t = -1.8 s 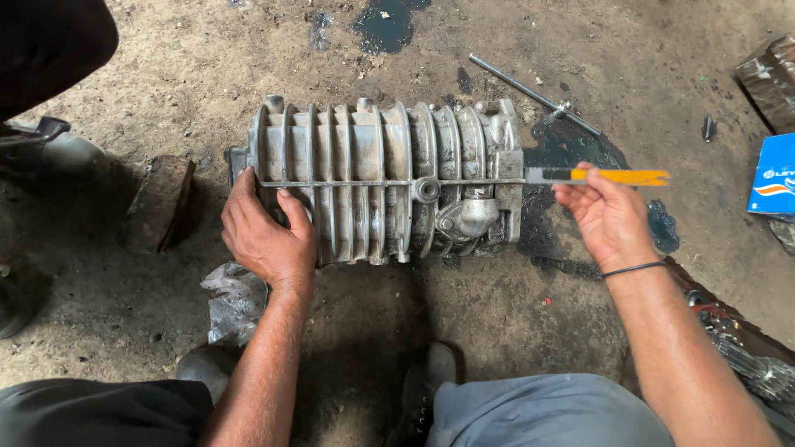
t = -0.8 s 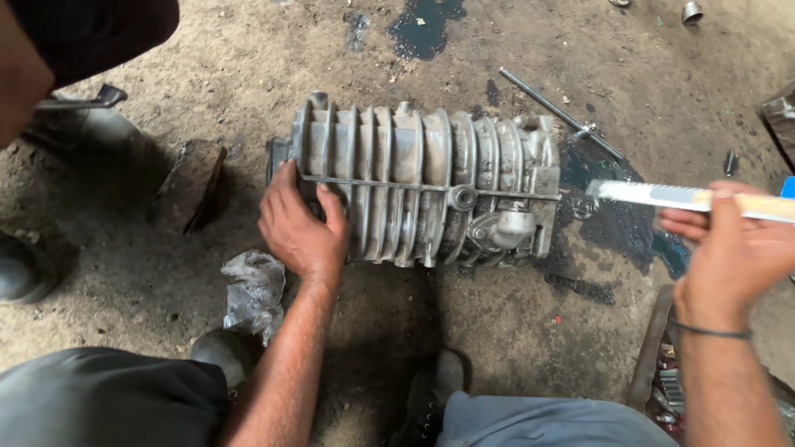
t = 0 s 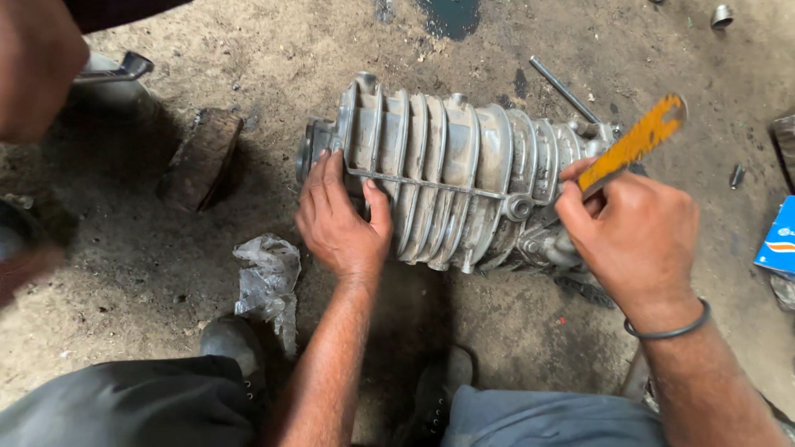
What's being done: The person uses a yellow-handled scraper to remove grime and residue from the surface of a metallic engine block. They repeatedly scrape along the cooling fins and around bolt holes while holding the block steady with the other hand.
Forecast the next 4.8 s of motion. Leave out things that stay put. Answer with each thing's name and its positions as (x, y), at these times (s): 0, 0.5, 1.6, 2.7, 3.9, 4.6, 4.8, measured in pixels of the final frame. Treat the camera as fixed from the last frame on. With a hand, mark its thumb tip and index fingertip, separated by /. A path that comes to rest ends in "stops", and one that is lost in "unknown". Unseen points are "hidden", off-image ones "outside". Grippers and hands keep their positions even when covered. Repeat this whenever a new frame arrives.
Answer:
yellow-handled scraper blade: (615, 161) (649, 148) (665, 191) (612, 244) (650, 204) (653, 174) (655, 192)
right hand: (569, 184)/(571, 175) (591, 170)/(597, 166) (606, 193)/(597, 185) (566, 215)/(542, 205) (581, 204)/(567, 194) (579, 195)/(563, 187) (585, 199)/(569, 188)

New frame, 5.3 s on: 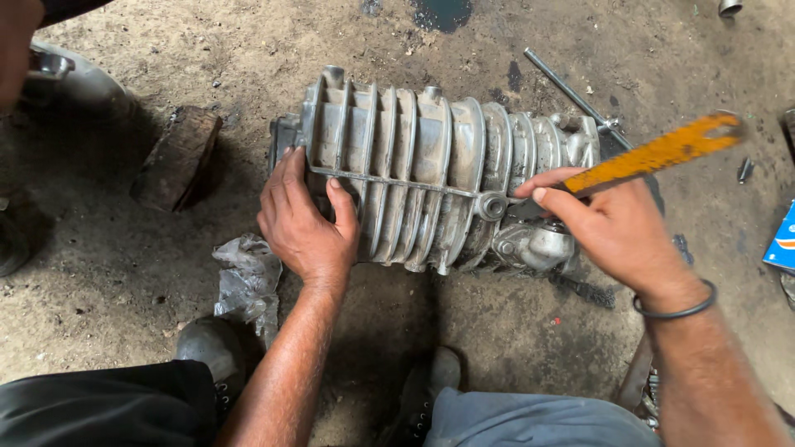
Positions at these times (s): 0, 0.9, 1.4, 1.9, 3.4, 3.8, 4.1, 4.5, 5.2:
yellow-handled scraper blade: (627, 165) (638, 163) (636, 226) (646, 227) (661, 180) (688, 188) (673, 212) (686, 214) (693, 246)
right hand: (542, 195)/(525, 193) (561, 189)/(549, 190) (585, 207)/(578, 196) (578, 216)/(571, 197) (587, 195)/(580, 183) (621, 195)/(620, 183) (608, 205)/(606, 200) (646, 209)/(650, 191) (630, 225)/(622, 208)

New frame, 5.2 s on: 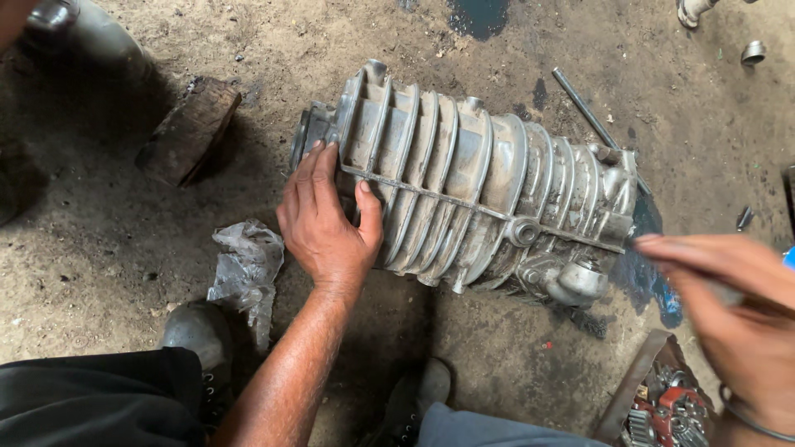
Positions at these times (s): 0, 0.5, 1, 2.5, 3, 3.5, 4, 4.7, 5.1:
yellow-handled scraper blade: (727, 291) (699, 250) (748, 259) (706, 308) (665, 306) (660, 303) (634, 300) outside (479, 407)
ribbed metal engine block: (472, 190) (472, 186) (465, 212) (424, 213) (438, 216) (441, 215) (459, 222) (457, 227) (455, 212)
left hand: (361, 185)/(328, 144) (361, 182)/(328, 143) (347, 189)/(314, 151) (337, 202)/(294, 168) (344, 201)/(306, 166) (338, 198)/(304, 164) (338, 192)/(308, 156) (338, 187)/(308, 146) (333, 181)/(301, 143)
right hand: (660, 260)/(654, 241) (623, 237)/(619, 230) (695, 226)/(703, 211) (652, 304)/(658, 294) (620, 302)/(612, 286) (606, 295)/(599, 279) (583, 290)/(573, 277) (533, 386)/(540, 368) (486, 396)/(458, 360)

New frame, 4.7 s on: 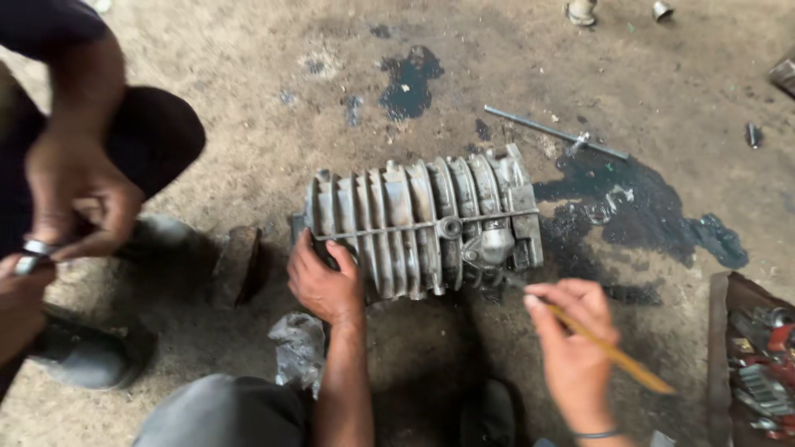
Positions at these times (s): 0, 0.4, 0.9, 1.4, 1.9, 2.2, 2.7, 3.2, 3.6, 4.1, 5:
yellow-handled scraper blade: (590, 338) (496, 341) (481, 338) (454, 339) (463, 330) (475, 332) (462, 336) (454, 333) (450, 333) (459, 337) (448, 341)
ribbed metal engine block: (422, 227) (415, 219) (415, 221) (412, 215) (412, 214) (414, 215) (407, 212) (402, 210) (404, 210) (397, 208) (395, 209)
left hand: (331, 243)/(305, 231) (326, 242)/(300, 232) (321, 241)/(297, 236) (319, 242)/(293, 236) (316, 242)/(289, 236) (315, 242)/(289, 236) (312, 242)/(284, 236) (309, 241)/(280, 234) (313, 242)/(283, 234) (311, 241)/(278, 235) (308, 240)/(275, 233)
right hand: (529, 307)/(528, 291) (496, 330)/(466, 315) (476, 320)/(491, 288) (456, 305)/(476, 276) (466, 299)/(489, 273) (487, 294)/(503, 269) (476, 299)/(484, 274) (465, 301)/(466, 278) (475, 296)/(470, 273) (482, 288)/(474, 270) (477, 291)/(467, 271)

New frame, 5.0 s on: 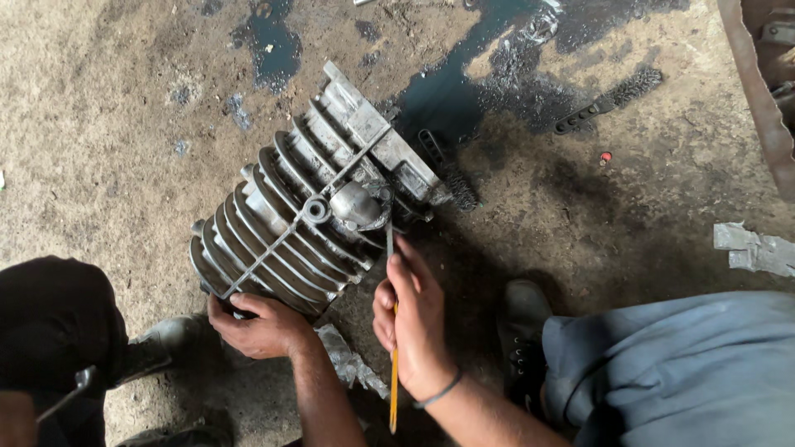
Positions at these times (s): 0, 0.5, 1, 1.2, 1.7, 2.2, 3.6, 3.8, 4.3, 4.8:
yellow-handled scraper blade: (394, 323) (392, 320) (403, 312) (407, 312) (419, 251) (425, 235) (434, 232) (430, 233) (427, 225) (433, 221)
right hand: (396, 258)/(392, 234) (392, 262)/(388, 235) (403, 254)/(407, 231) (407, 264)/(412, 242) (412, 257)/(418, 233) (424, 248)/(412, 236) (437, 248)/(433, 237) (434, 245)/(428, 240) (433, 238)/(434, 236) (441, 231)/(439, 222)

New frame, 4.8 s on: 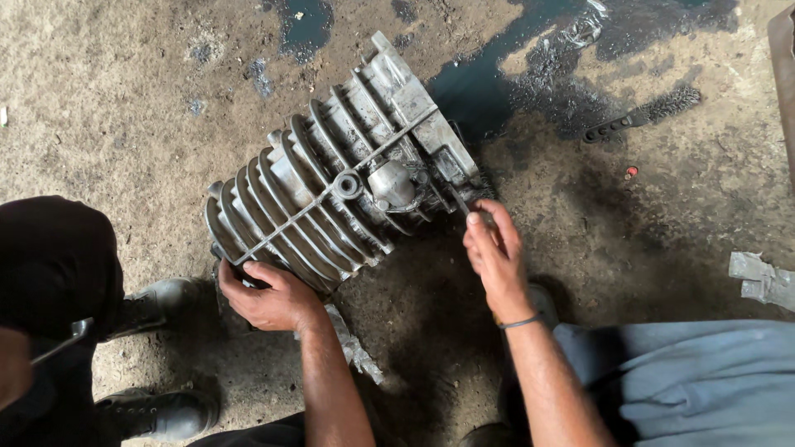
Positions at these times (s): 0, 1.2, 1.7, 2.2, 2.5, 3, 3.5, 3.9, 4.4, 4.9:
yellow-handled scraper blade: (465, 207) (462, 210) (456, 213) (460, 216) (473, 215) (454, 228) (457, 230) (462, 221) (480, 215) (485, 218)
right hand: (472, 218)/(469, 209) (471, 219)/(456, 211) (463, 231)/(451, 219) (473, 228)/(463, 218) (475, 230)/(465, 221) (462, 240)/(450, 235) (460, 240)/(449, 236) (467, 236)/(458, 231) (478, 228)/(467, 226) (473, 230)/(480, 225)

